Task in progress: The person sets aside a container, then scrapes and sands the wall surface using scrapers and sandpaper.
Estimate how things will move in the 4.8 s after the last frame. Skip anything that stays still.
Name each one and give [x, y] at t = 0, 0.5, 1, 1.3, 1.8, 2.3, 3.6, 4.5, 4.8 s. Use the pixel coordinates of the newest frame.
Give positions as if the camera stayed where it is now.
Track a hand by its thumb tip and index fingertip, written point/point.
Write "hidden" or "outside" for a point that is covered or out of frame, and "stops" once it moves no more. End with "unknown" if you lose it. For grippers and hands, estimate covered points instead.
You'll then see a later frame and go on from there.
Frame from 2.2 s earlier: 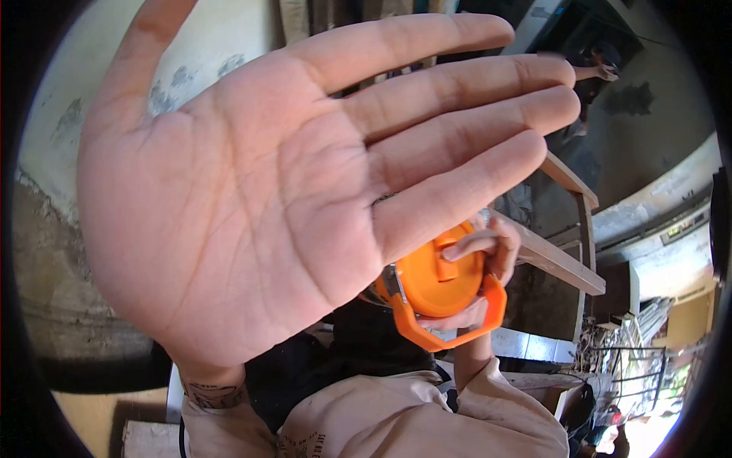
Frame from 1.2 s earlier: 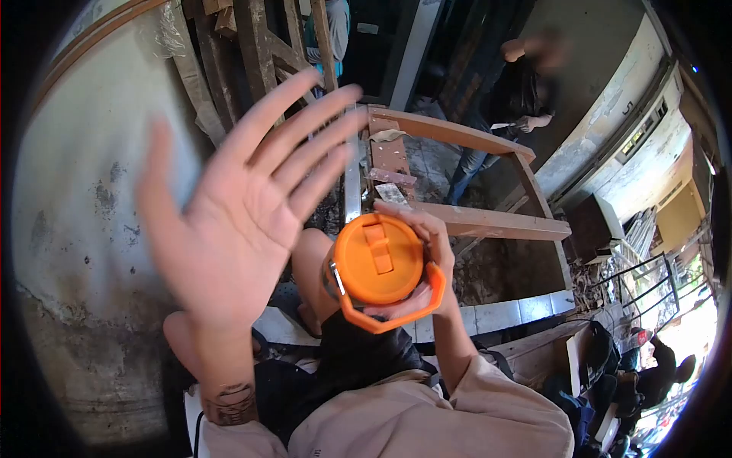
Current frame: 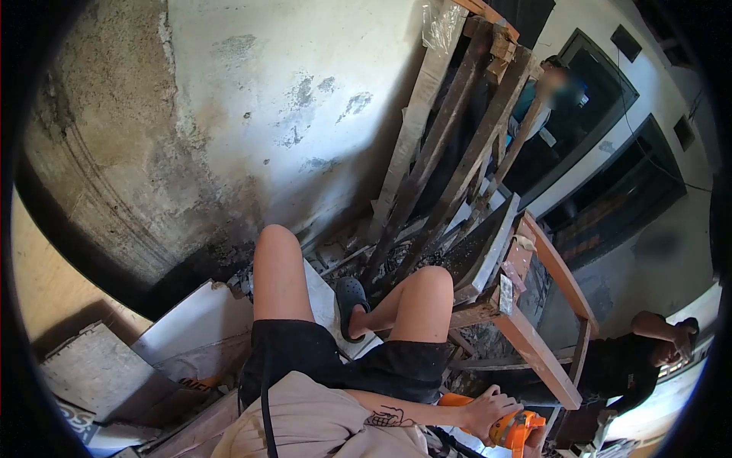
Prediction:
orange water bottle: [499, 424] [491, 408] [506, 422] [509, 422] [494, 408] [509, 417] [635, 426] stops
flat metal scraper: [506, 294] [506, 294] [506, 294] [506, 294] [506, 294] [506, 294] [523, 289] [520, 317] [538, 332]
left hand: [490, 447]/[521, 407] [495, 424]/[512, 386] [496, 422]/[511, 386] [515, 394]/[525, 383] [497, 386]/[503, 380] [496, 387]/[503, 381] [487, 336]/[495, 329] [504, 297]/[503, 290] [530, 312]/[530, 287]
right hand: [547, 406]/[549, 401] [509, 421]/[519, 421] [525, 424]/[541, 426] [530, 425]/[544, 424] [515, 413]/[530, 413] [538, 419]/[554, 415] [525, 300]/[525, 303] [521, 334]/[519, 322] [544, 338]/[539, 332]

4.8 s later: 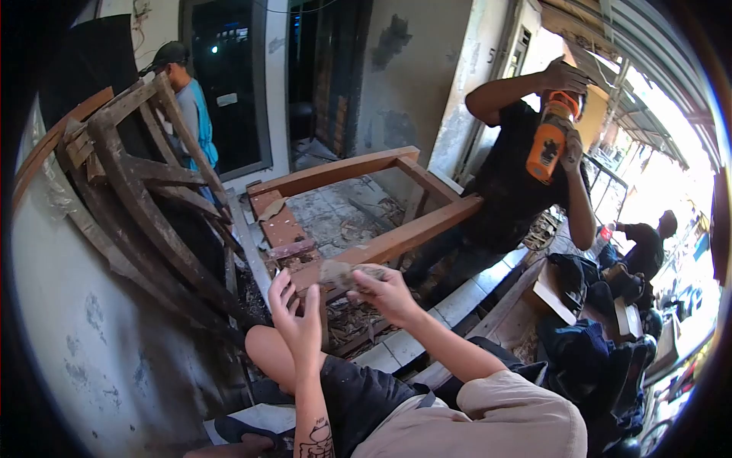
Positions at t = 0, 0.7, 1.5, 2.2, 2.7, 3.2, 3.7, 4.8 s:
flat metal scraper: [349, 275] [395, 283] [242, 284] [81, 358] [78, 353] stops
folded pink sandpaper: [292, 248] [300, 247] [169, 329] [183, 405] [188, 406] [195, 406] [188, 407] [188, 407]
left hand: [313, 288]/[287, 274] [290, 256]/[289, 239] [164, 335]/[155, 330] [176, 412]/[173, 409] [184, 416]/[179, 410] [190, 419]/[185, 412] [180, 424]/[178, 417] [183, 422]/[178, 415]
right hand: [358, 272]/[350, 271] [406, 277]/[401, 270] [243, 282]/[239, 266] [80, 359]/[73, 349] [78, 353]/[69, 343] [79, 355]/[70, 344] [78, 350]/[77, 346] [75, 354]/[68, 346]

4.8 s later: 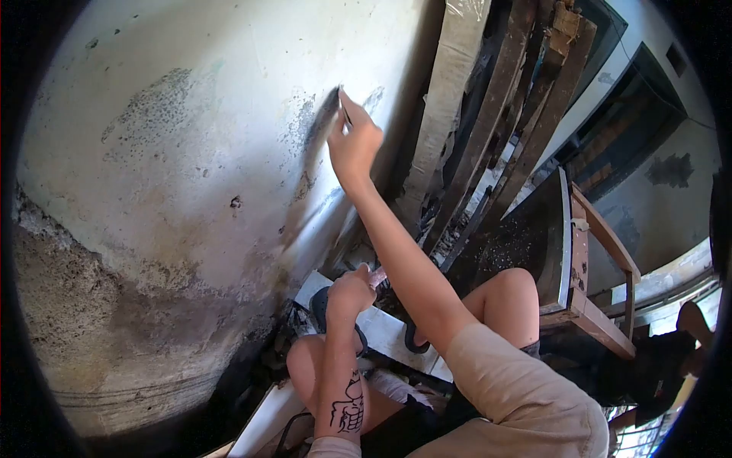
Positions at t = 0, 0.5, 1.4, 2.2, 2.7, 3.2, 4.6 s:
flat metal scraper: [344, 110] [356, 120] [356, 119] [344, 108] [371, 124] [303, 123] [473, 239]
folded pink sandpaper: [376, 276] [386, 280] [389, 281] [385, 285] [388, 270] hidden [404, 281]
left hand: [370, 289]/[365, 275] [378, 294]/[371, 280] [383, 293]/[376, 280] [383, 292]/[377, 279] [377, 285]/[372, 272] [383, 279]/[377, 267] [403, 288]/[388, 285]
right hand: [343, 110]/[344, 93] [354, 117]/[353, 100] [354, 121]/[355, 99] [343, 109]/[346, 92] [368, 123]/[371, 104] [303, 130]/[304, 93] [475, 232]/[474, 225]

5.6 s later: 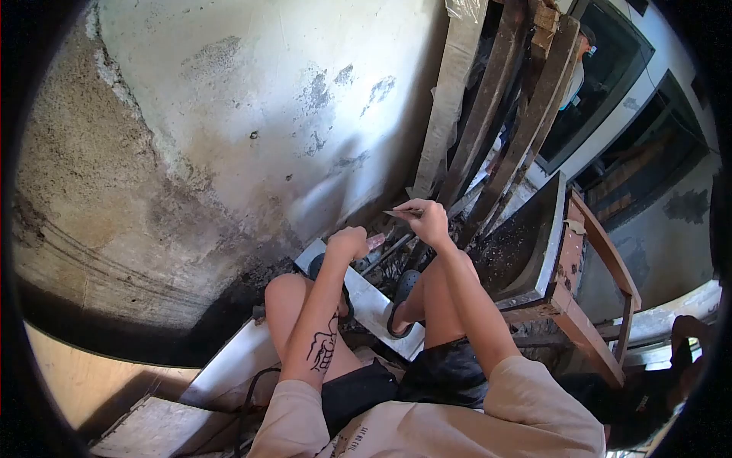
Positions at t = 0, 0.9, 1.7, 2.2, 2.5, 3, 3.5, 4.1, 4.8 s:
flat metal scraper: [404, 214] [445, 226] [387, 212] [381, 57] [371, 57] [327, 78] [326, 74] [338, 68] [307, 102]
folded pink sandpaper: [374, 242] [386, 248] [392, 262] [391, 239] [388, 238] [394, 238] stops
left hand: [360, 248]/[358, 243] [385, 254]/[370, 250] [375, 267]/[374, 259] [376, 246]/[376, 243] stops
right hand: [401, 213]/[400, 206] [442, 226]/[441, 220] [385, 212]/[380, 207] [376, 58]/[375, 47] [355, 62]/[356, 53] [326, 79]/[321, 73] [322, 77]/[315, 70] [331, 71]/[324, 65] [311, 101]/[300, 97]

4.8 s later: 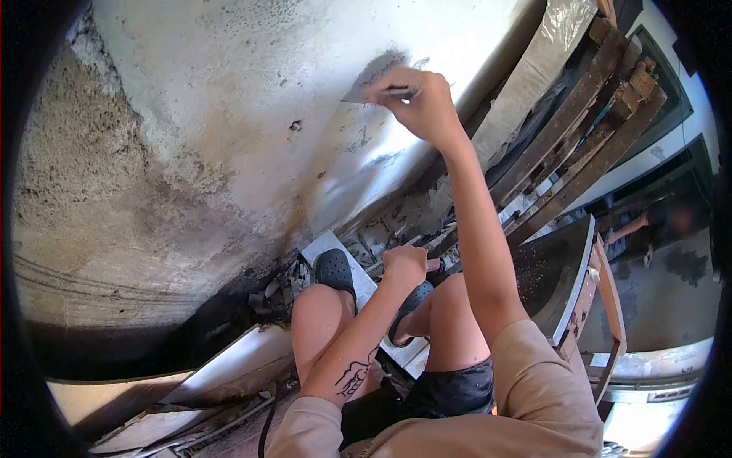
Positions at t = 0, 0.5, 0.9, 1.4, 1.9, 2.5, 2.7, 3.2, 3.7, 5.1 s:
flat metal scraper: [377, 95] [443, 75] [380, 94] [403, 87] [636, 249] hidden hidden hidden hidden [441, 157]
folded pink sandpaper: [432, 264] [432, 264] [431, 263] [430, 263] [439, 227] hidden hidden hidden hidden [416, 238]
left hand: [415, 271]/[413, 264] [416, 269]/[413, 263] [414, 270]/[413, 263] [414, 269]/[412, 264] [437, 245]/[431, 222] unknown
right hand: [382, 95]/[369, 87] [424, 72]/[420, 63] [385, 94]/[376, 87] [401, 85]/[396, 78] [631, 241]/[642, 223] unknown

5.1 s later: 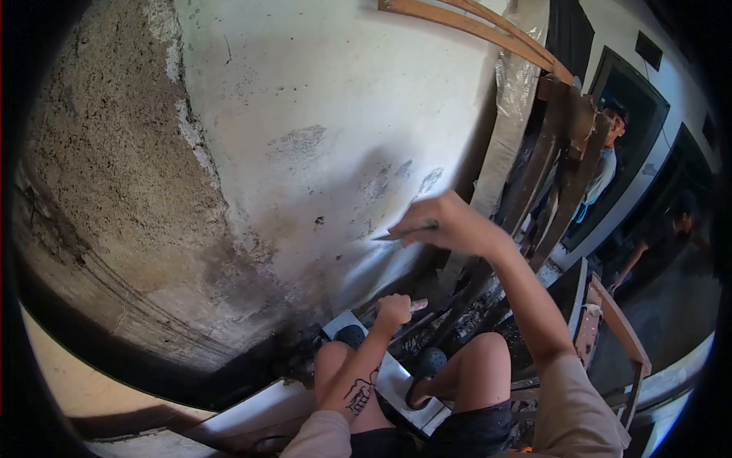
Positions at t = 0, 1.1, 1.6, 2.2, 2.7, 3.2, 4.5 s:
flat metal scraper: [403, 234] [373, 106] [356, 135] [363, 122] [347, 141] [344, 152] [574, 372]
folded pink sandpaper: [417, 305] [428, 313] [428, 314] [429, 313] [427, 313] [429, 313] [443, 298]
left hand: [406, 313]/[403, 306] [412, 323]/[411, 315] [413, 323]/[413, 315] [415, 325]/[413, 315] [412, 323]/[412, 315] [413, 325]/[413, 317] [445, 308]/[446, 293]
right hand: [409, 237]/[393, 225] [382, 104]/[368, 103] [375, 130]/[362, 130] [378, 121]/[360, 124] [362, 131]/[352, 134] [353, 133]/[339, 135] [571, 374]/[575, 368]

